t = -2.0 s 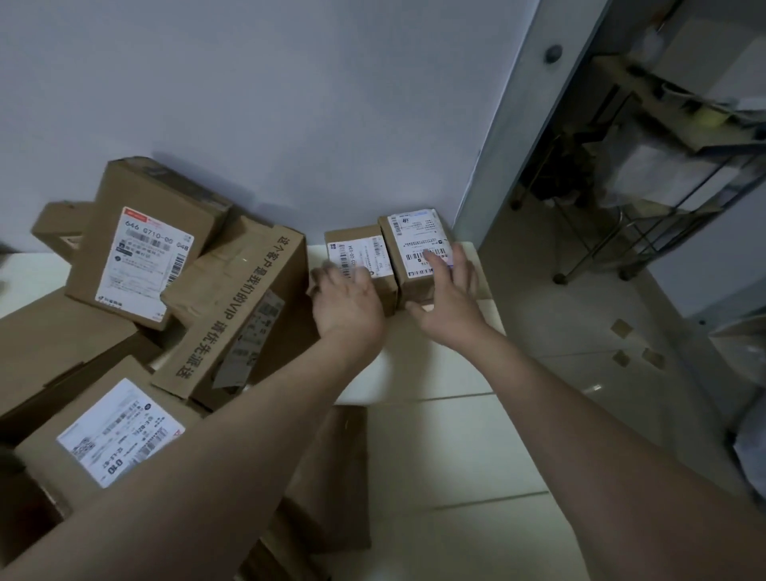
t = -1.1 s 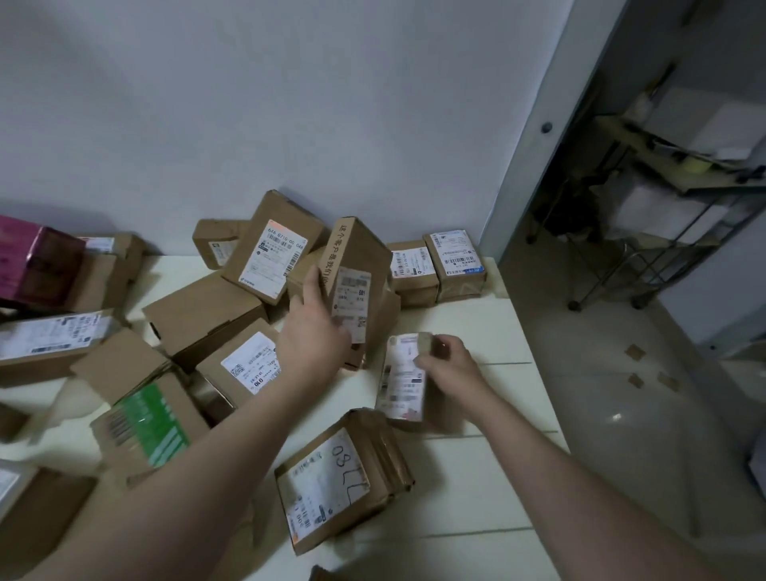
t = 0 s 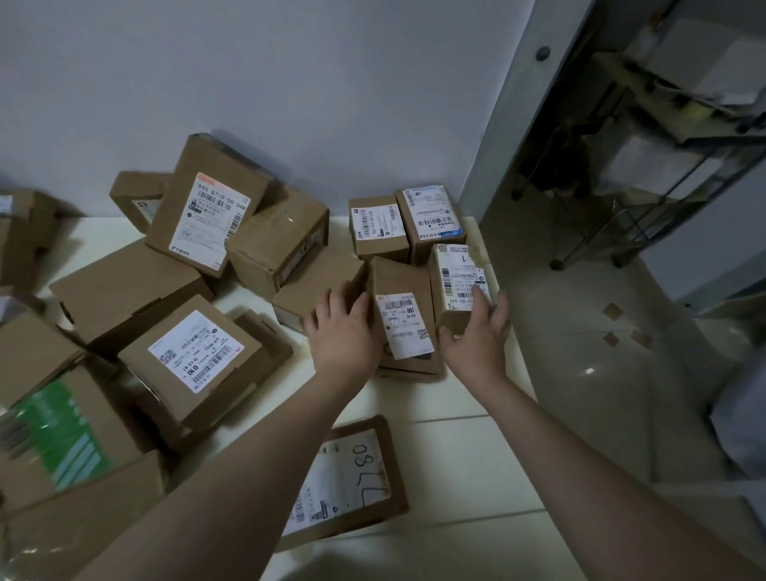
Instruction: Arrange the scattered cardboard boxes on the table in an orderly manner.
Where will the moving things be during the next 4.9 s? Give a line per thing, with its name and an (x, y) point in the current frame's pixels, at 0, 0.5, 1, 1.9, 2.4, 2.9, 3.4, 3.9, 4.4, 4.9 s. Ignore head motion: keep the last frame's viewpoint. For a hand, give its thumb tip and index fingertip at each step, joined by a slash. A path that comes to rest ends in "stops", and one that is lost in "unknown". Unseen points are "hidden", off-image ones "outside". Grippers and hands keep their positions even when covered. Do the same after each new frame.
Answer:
box with handwritten 7780 on label: (341, 482) (341, 482) (366, 493) (362, 467) (372, 448) (417, 411) (427, 403) stops
small box covered by white label: hidden outside outside outside (480, 463) (491, 391) (498, 390) stops
box with clear tape over its label: (84, 527) (84, 527) (84, 527) (84, 527) (84, 527) (84, 527) (84, 527) (84, 527) (136, 541) (332, 505)
left hand: (375, 318)/(364, 287) (380, 497)/(363, 393) (372, 579)/(342, 439) (401, 514)/(310, 439) (404, 498)/(325, 440) (394, 466)/(351, 410) (255, 573)/(261, 503) outside/(265, 550) (126, 580)/(88, 462) outside/(241, 465)
right hand: (444, 327)/(474, 287) (447, 435)/(465, 401) outside/(526, 558) outside/(437, 531) (474, 527)/(530, 454) (485, 447)/(541, 405) outside outside (421, 580)/(470, 523) (374, 503)/(379, 515)

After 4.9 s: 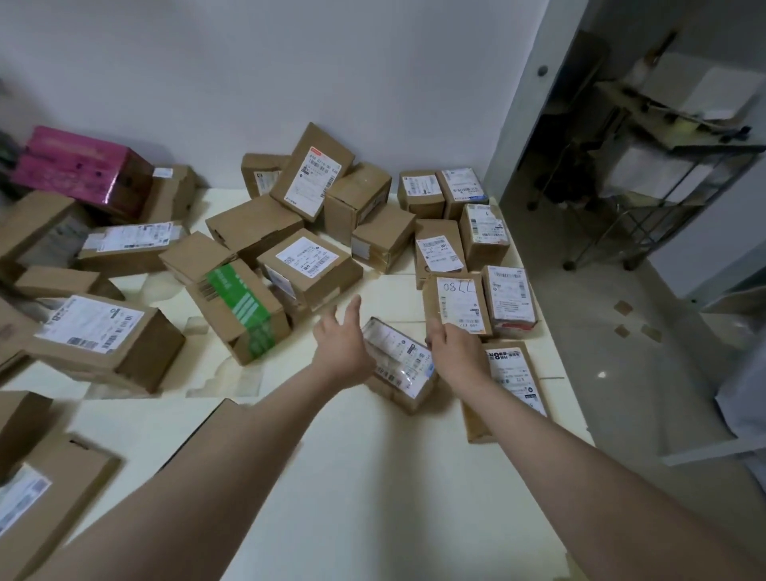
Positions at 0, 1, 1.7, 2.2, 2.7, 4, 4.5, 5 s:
box with clear tape over its label: (396, 363) (457, 423) stops
small taped box with blue-striped label: (383, 237) (383, 237) (373, 220) (380, 197) (372, 189) (383, 193) stops
chunky taped brown box: (357, 201) (357, 201) (317, 190) (336, 188) stops
flat box with QR-code label: (305, 264) (301, 259) (312, 259) (312, 259) (312, 259) (332, 264) (376, 248) (387, 252)
thin flat box with wraparound label: (337, 281) (337, 281) (337, 281) (337, 281) (337, 281) (337, 281) (313, 275) (321, 251)
left hand: (357, 357)/(355, 295) (346, 254)/(315, 223) (322, 211)/(296, 181) (334, 184)/(309, 183) (327, 187)/(299, 186) (300, 223)/(299, 207) (315, 298)/(303, 270) (305, 253)/(314, 250)
right hand: (436, 316)/(435, 340) (385, 260)/(396, 243) (344, 230)/(374, 210) (378, 212)/(384, 194) (383, 197)/(397, 199) (346, 255)/(356, 266) (387, 256)/(408, 248) (375, 278)/(373, 250)

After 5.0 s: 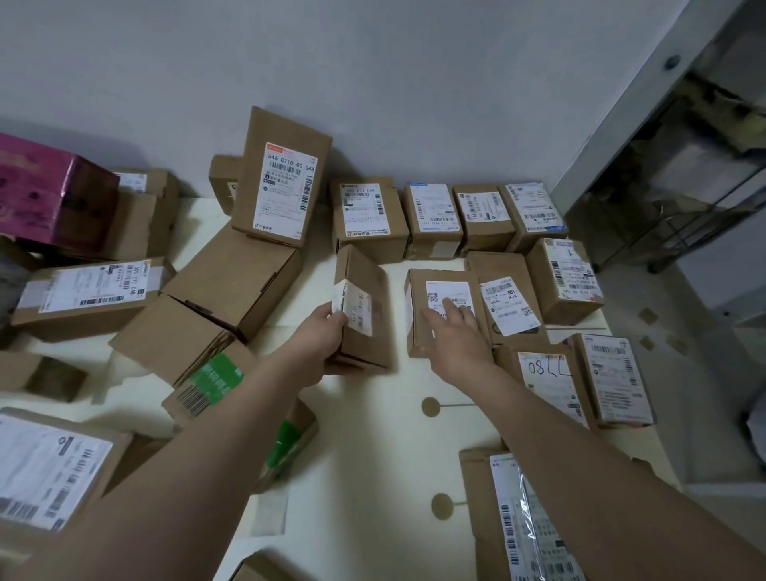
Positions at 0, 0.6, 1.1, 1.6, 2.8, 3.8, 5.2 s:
thin flat box with wraparound label: (360, 311) (375, 298) (366, 297) stops
tall box with red-marked label: (281, 177) (281, 177) (288, 176) (292, 181) (285, 217) (286, 225) (305, 213)
small box with yellow-marked label: (225, 181) (225, 181) (225, 181) (225, 181) (232, 173) (194, 211) (239, 218)
wide flat mailer box: (235, 279) (235, 279) (235, 279) (235, 279) (235, 279) (235, 279) (211, 305)
box with green tape: (218, 386) (218, 386) (218, 386) (218, 386) (218, 386) (218, 386) (310, 362)
left hand: (341, 319)/(350, 309) (339, 331)/(338, 303) (259, 221)/(216, 183) (269, 240)/(253, 208) (238, 187)/(213, 147) (207, 248)/(173, 223) (205, 296)/(216, 307)
right hand: (431, 346)/(426, 304) (432, 343)/(426, 297) (310, 222)/(334, 201) (314, 211)/(334, 199) (273, 247)/(307, 218) (281, 243)/(313, 256) (291, 333)/(342, 300)

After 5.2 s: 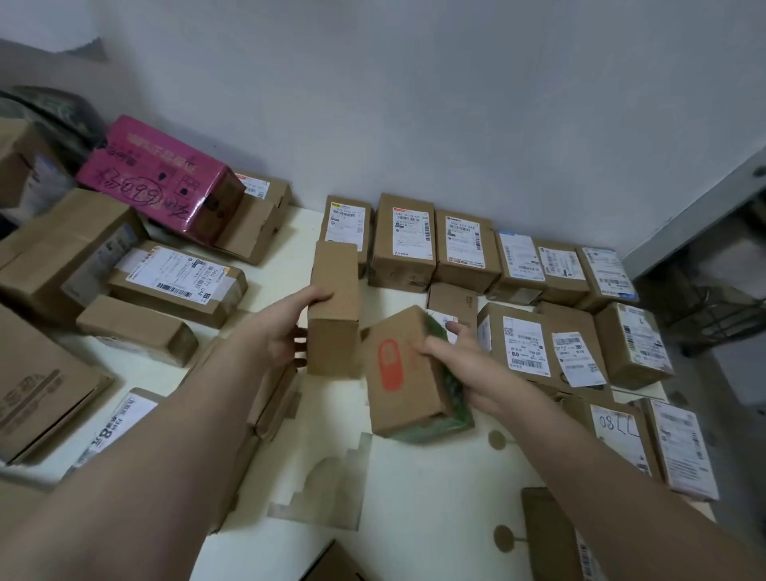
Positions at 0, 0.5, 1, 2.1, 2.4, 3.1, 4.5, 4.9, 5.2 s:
wide flat mailer box: (334, 305) (336, 311) (344, 331) (388, 328) (395, 331) stops
box with green tape: (414, 374) (400, 355) (426, 321) (442, 440) (456, 448) (531, 432) (536, 420) stops
flat brown box with corner label: (335, 563) (335, 563) (335, 563) (335, 563) (335, 563) (335, 563) (445, 464) (435, 487) (442, 466)
left hand: (335, 297)/(333, 308) (365, 296)/(314, 256) (338, 289)/(323, 277) (385, 372)/(380, 328) (386, 363)/(374, 323) (511, 432)/(507, 426) (388, 544)/(394, 536) outside/(414, 575) (416, 554)/(403, 505)
right hand: (409, 344)/(439, 324) (422, 320)/(411, 324) (451, 296)/(430, 300) (409, 417)/(459, 364) (430, 416)/(489, 396) (509, 413)/(562, 365) (514, 569)/(505, 572) outside (479, 569)/(472, 537)

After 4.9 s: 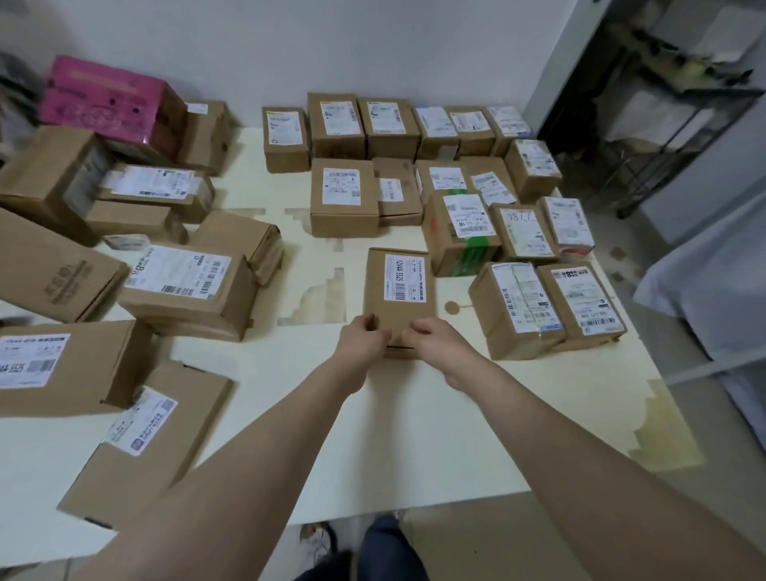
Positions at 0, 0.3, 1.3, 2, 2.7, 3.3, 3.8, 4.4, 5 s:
flat brown box with corner label: (400, 296) (402, 284) (426, 275) stops
small box with red-printed tape: (239, 243) (239, 243) (242, 241) (267, 227) (278, 197) (263, 173) (243, 171) stops
medium box with large white label: (188, 289) (188, 289) (182, 280) (217, 240) (226, 202) (222, 194) stops
pink box: (114, 108) (114, 108) (114, 108) (114, 108) (114, 108) (114, 108) (122, 113) (170, 127) (190, 304)
flat oblong box with small barcode label: (201, 141) (201, 141) (201, 141) (201, 141) (201, 141) (201, 141) (201, 141) (181, 134) (159, 126)
left hand: (388, 331)/(384, 317) (381, 300)/(369, 285) (190, 299)/(167, 221) (224, 259)/(169, 193) (220, 224)/(193, 175) (172, 165)/(148, 136) (84, 90)/(35, 72) outside/(21, 51) (101, 103)/(92, 101)
right hand: (399, 328)/(399, 329) (424, 299)/(420, 290) (244, 233)/(259, 241) (240, 234)/(275, 210) (282, 208)/(284, 212) (224, 135)/(220, 157) (142, 99)/(173, 114) (173, 51)/(142, 66) (196, 107)/(203, 123)

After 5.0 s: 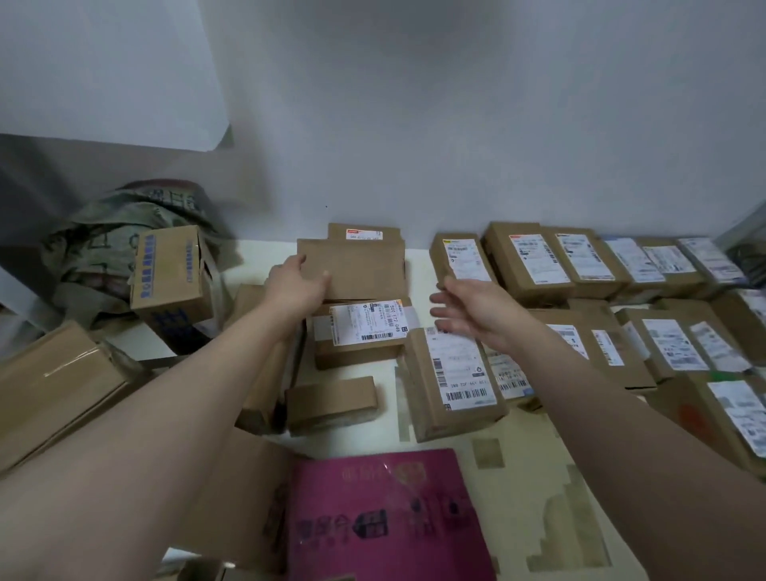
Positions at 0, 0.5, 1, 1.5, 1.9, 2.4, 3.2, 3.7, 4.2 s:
flat oblong box with small barcode label: (352, 270) (359, 268) (379, 269) (449, 261) (418, 271) (409, 278) (420, 275) stops
small box with red-marked label: (365, 234) (365, 234) (365, 234) (365, 234) (347, 253) (337, 261) (360, 273) (365, 263) (365, 263)
oblong box with white tape and label: (365, 331) (365, 331) (365, 331) (365, 331) (365, 331) (365, 331) (340, 342) (311, 286) (293, 260)
large taped brown box: (269, 365) (269, 365) (269, 365) (269, 365) (269, 365) (269, 365) (269, 365) (269, 365) (240, 365)
left hand: (327, 268)/(303, 254) (299, 217)/(284, 237) (325, 240)/(311, 227) (397, 294)/(378, 264) (363, 278)/(354, 255) (351, 309)/(337, 273) (341, 281)/(330, 257) (281, 286)/(243, 258) (286, 320)/(247, 278)
right hand: (440, 279)/(433, 290) (402, 229)/(395, 266) (413, 241)/(421, 254) (492, 252)/(496, 262) (444, 267)/(454, 274) (395, 319)/(408, 283) (368, 377)/(355, 312) (300, 299)/(353, 283) (332, 311)/(347, 312)

